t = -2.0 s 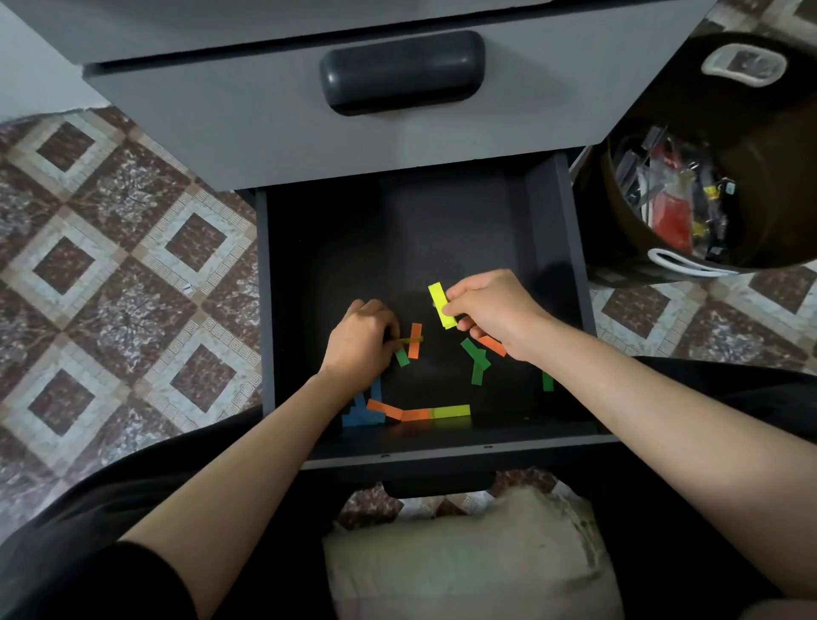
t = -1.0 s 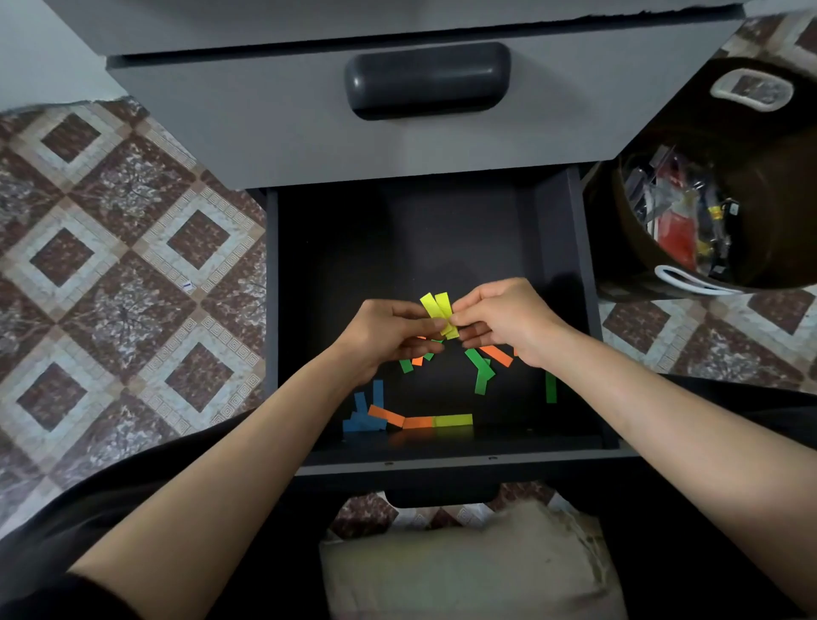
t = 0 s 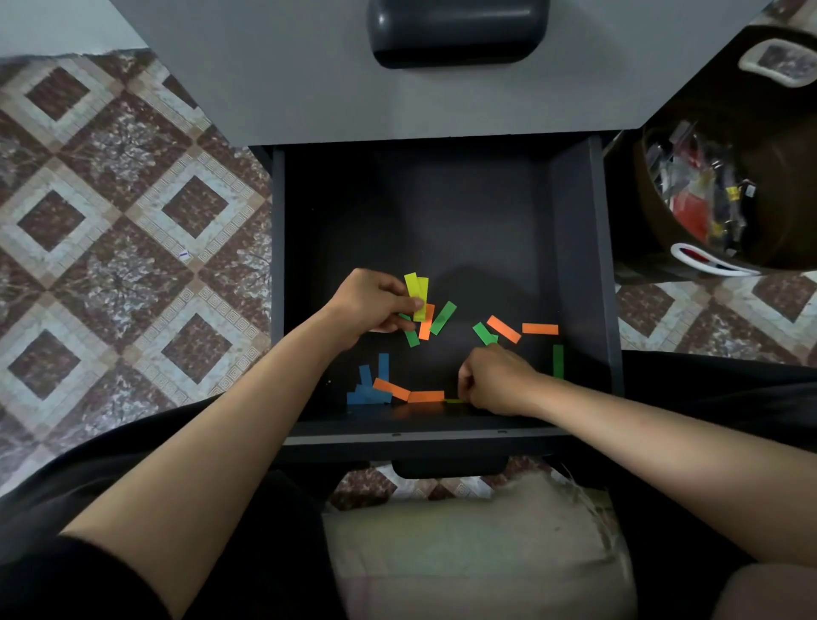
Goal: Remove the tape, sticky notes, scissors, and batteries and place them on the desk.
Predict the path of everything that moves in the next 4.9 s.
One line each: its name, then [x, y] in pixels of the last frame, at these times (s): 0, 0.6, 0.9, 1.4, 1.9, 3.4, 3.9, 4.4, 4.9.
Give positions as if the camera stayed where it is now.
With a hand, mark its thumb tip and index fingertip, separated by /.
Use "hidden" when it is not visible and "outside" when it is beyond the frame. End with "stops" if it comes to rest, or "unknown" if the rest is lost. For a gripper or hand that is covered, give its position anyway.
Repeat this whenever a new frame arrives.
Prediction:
yellow sticky note strips: [417, 294] [428, 297] [428, 297] [437, 296] [446, 298] [433, 297] [450, 284] [458, 277] [450, 293]
yellow sticky note strip: [454, 400] [455, 402] [458, 401] [469, 304] hidden hidden hidden hidden hidden
left hand: [423, 301]/[418, 301] [431, 304]/[428, 304] [432, 303]/[429, 303] [442, 304]/[439, 305] [449, 304]/[449, 303] [437, 304]/[435, 306] [451, 290]/[452, 289] [460, 299]/[445, 275] [447, 292]/[452, 273]
right hand: [466, 387]/[456, 395] [461, 384]/[452, 393] [463, 392]/[460, 396] [473, 309]/[468, 303] [457, 305]/[453, 298] [467, 382]/[459, 381] [460, 284]/[456, 276] [457, 280]/[452, 274] [457, 288]/[453, 280]

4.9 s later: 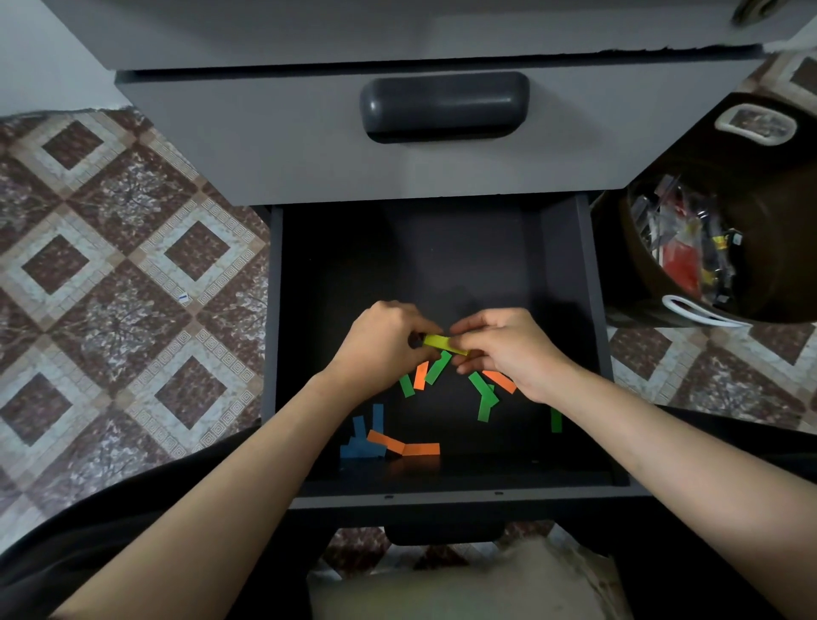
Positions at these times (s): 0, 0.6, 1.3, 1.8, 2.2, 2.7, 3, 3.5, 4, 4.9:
yellow sticky note strips: [444, 345] [441, 348] [441, 347] [426, 340] [439, 352] outside outside outside outside outside
left hand: [441, 344]/[446, 324] [444, 343]/[439, 333] [447, 343]/[437, 339] [434, 335]/[430, 324] [446, 349]/[443, 332] [681, 154]/[653, 67] [586, 6]/outside outside [520, 8]/outside [499, 30]/outside
right hand: [451, 340]/[446, 332] [448, 347]/[451, 328] [446, 348]/[442, 330] [445, 335]/[437, 338] [479, 348]/[452, 349] outside outside outside outside outside

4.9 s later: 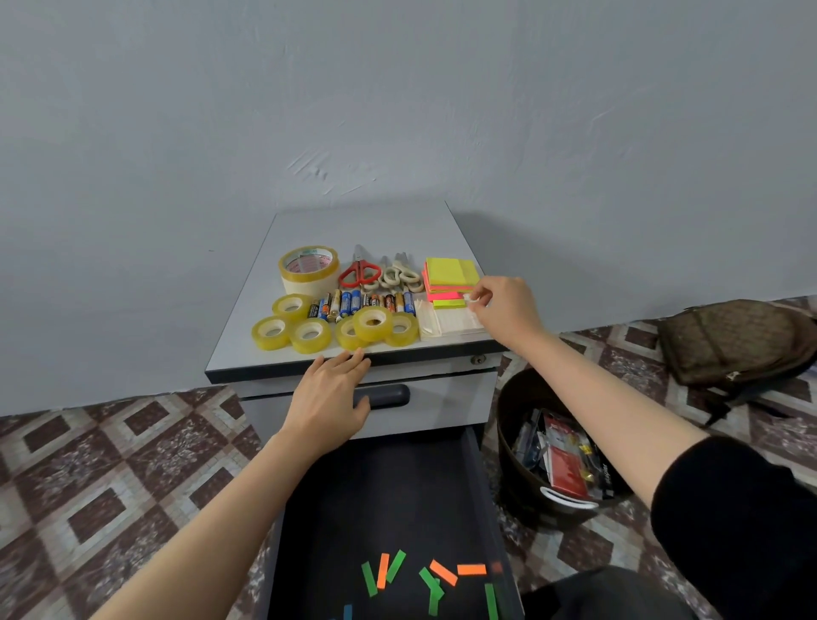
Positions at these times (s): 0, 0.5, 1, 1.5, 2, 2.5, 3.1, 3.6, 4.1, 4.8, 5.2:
green sticky note strips: [369, 579] [369, 579] [369, 579] [369, 579] [371, 587] [372, 600] [387, 557] [390, 550] [374, 542] [380, 537] [382, 539]
green sticky note strip: [431, 582] [431, 582] [431, 582] [429, 577] [427, 573] [422, 583] [399, 553] hidden hidden hidden hidden
green sticky note strip: [490, 601] [490, 601] [490, 601] [490, 601] [490, 601] [490, 601] [490, 601] hidden hidden [492, 605] [444, 595]
left hand: [372, 386]/[371, 343] [344, 542]/[345, 491] [337, 569]/[342, 556] [353, 583]/[360, 566] [363, 581]/[378, 557] [362, 592]/[367, 576] [386, 560]/[387, 557] [388, 553]/[391, 551] [374, 543]/[377, 542] [380, 536]/[382, 538] [382, 540]/[383, 541]
right hand: [476, 302]/[472, 301] [391, 508]/[390, 514] [379, 537]/[372, 541] [411, 552]/[404, 556] [427, 588]/[440, 564] [441, 586]/[438, 585] [409, 565]/[404, 556] [395, 561]/[393, 558] [425, 573]/[429, 576] [478, 585]/[471, 550] [438, 581]/[458, 546]

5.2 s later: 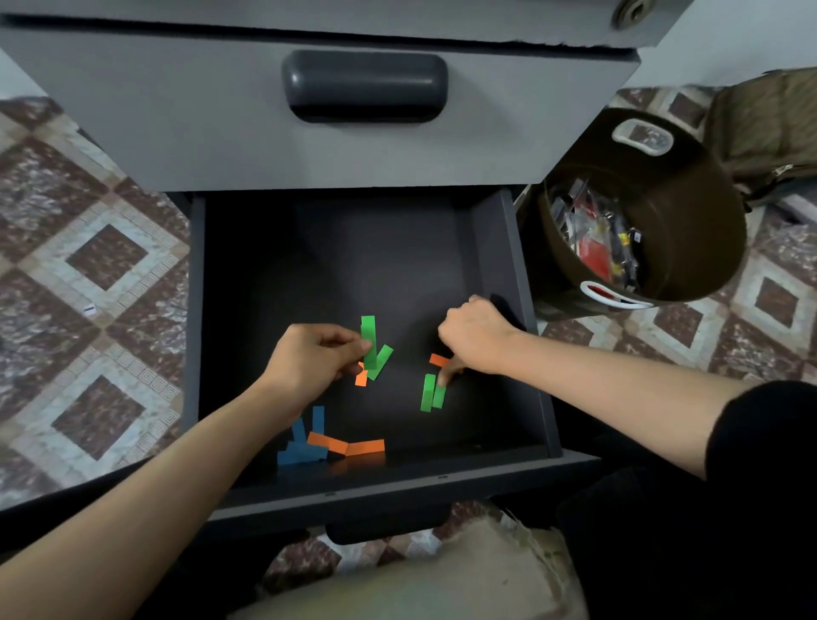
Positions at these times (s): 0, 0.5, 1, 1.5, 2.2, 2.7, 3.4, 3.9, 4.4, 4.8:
green sticky note strips: [369, 341] [366, 333] [371, 332] [369, 337] [372, 350] [349, 349] [362, 351] [370, 339] [422, 317] [421, 313]
green sticky note strip: [439, 394] [414, 386] [408, 379] [401, 381] [376, 368] hidden hidden hidden hidden hidden
green sticky note strip: [428, 392] [428, 392] [428, 392] [428, 392] [394, 380] [377, 373] [376, 367] hidden hidden hidden
left hand: [367, 341]/[370, 343] [364, 332]/[367, 334] [368, 330]/[373, 332] [366, 335]/[370, 337] [370, 348]/[369, 351] [351, 348]/[349, 349] [360, 353]/[360, 354] [366, 337]/[364, 337] [367, 333]/[363, 317] [378, 363]/[370, 339]
right hand: [435, 382]/[460, 344] [420, 369]/[408, 350] [411, 387]/[414, 368] [408, 378]/[412, 379] [379, 347]/[372, 348] [394, 369]/[392, 353] [390, 364]/[384, 358] [379, 352]/[368, 348] [419, 320]/[421, 316] [420, 314]/[425, 313]

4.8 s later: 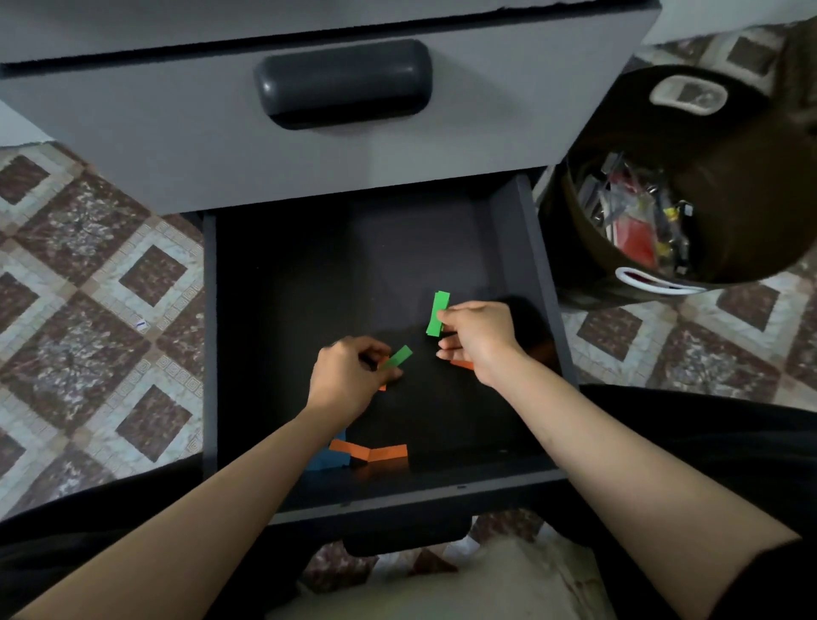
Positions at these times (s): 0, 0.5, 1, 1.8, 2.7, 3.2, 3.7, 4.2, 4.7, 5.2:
green sticky note strips: [438, 313] [431, 315] [426, 316] [384, 308] [379, 322] [378, 310] [375, 301] [367, 308] [368, 310] [378, 308]
green sticky note strip: [397, 358] [399, 372] [401, 379] [379, 311] hidden hidden hidden hidden hidden hidden
left hand: [396, 367]/[388, 342] [390, 363]/[387, 356] [389, 374]/[389, 363] [382, 322]/[382, 321] [381, 337]/[382, 313] [382, 324]/[377, 294] [372, 306]/[368, 292] [355, 302]/[356, 291] [357, 299]/[360, 288] [373, 308]/[370, 289]
right hand: [436, 315]/[441, 313] [433, 315]/[434, 312] [426, 315]/[430, 311] [391, 308]/[386, 304] [389, 316]/[373, 314] [381, 308]/[364, 296] [369, 301]/[363, 287] [404, 296]/[392, 293] [403, 310]/[398, 296] [380, 309]/[369, 288]

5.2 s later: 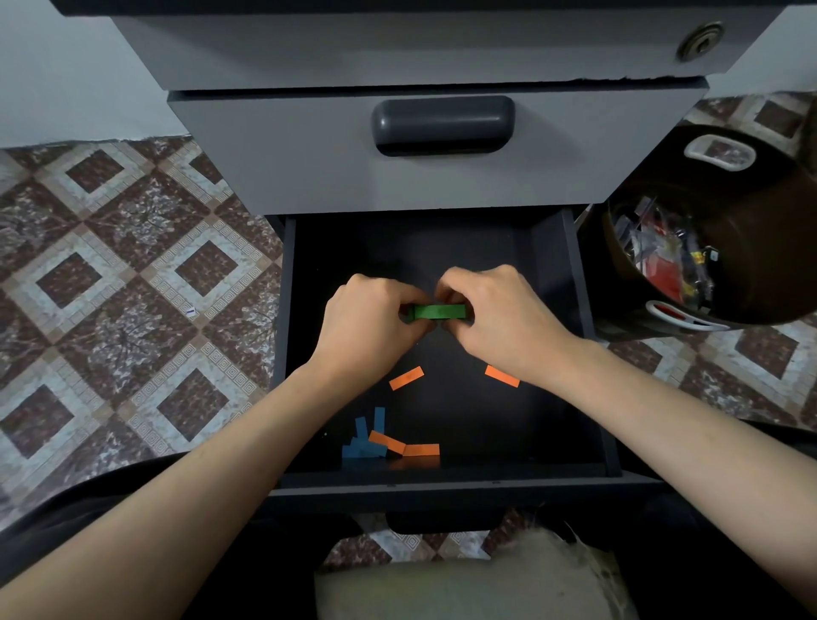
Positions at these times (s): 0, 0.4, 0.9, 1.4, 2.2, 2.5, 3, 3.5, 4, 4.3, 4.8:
green sticky note strips: [439, 312] [436, 309] [441, 298] [442, 302] [538, 223] [720, 84] outside outside stops
left hand: [436, 311]/[434, 296] [433, 309]/[430, 294] [421, 330]/[408, 265] [430, 322]/[429, 263] [516, 232]/[532, 187] [683, 100]/[688, 7] [536, 59]/outside [536, 49]/outside [532, 71]/[510, 22] [513, 65]/[508, 13] [395, 361]/[394, 340]
right hand: [441, 313]/[433, 294] [438, 309]/[428, 290] [453, 310]/[441, 287] [448, 308]/[438, 279] [576, 239]/[557, 219] [738, 116]/[730, 73] outside outside outside outside [486, 303]/[495, 313]

